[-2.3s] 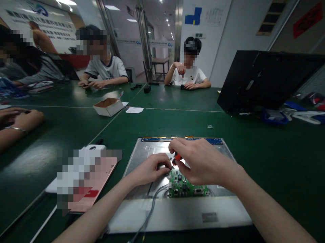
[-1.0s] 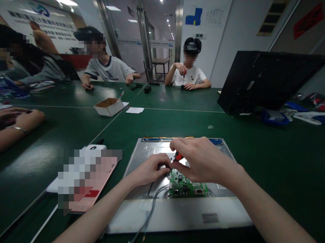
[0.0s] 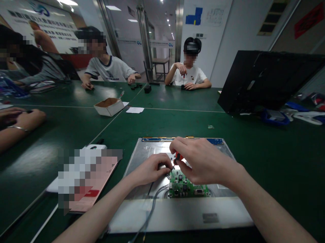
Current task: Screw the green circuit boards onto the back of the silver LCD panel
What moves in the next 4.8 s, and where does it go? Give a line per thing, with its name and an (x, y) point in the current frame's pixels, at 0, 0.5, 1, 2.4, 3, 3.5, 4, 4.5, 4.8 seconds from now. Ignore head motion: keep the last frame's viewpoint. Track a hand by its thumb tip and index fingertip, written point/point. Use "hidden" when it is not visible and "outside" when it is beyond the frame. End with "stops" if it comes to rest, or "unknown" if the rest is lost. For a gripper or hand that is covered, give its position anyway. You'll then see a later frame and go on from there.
right hand: (178, 162)/(176, 159) (178, 162)/(174, 158) (177, 162)/(173, 159) (177, 161)/(175, 157) (171, 160)/(175, 155) (171, 160)/(174, 156) (173, 160)/(172, 155) (174, 161)/(173, 158) (170, 160)/(174, 156)

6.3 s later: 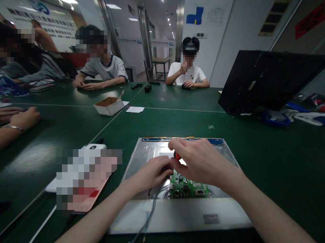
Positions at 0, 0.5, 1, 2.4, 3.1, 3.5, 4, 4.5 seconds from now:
right hand: (176, 158)/(174, 154) (175, 158)/(171, 155) (174, 160)/(170, 157) (175, 158)/(176, 154) (173, 161)/(173, 150) (173, 160)/(173, 148) (172, 159)/(173, 148) (173, 158)/(175, 150)

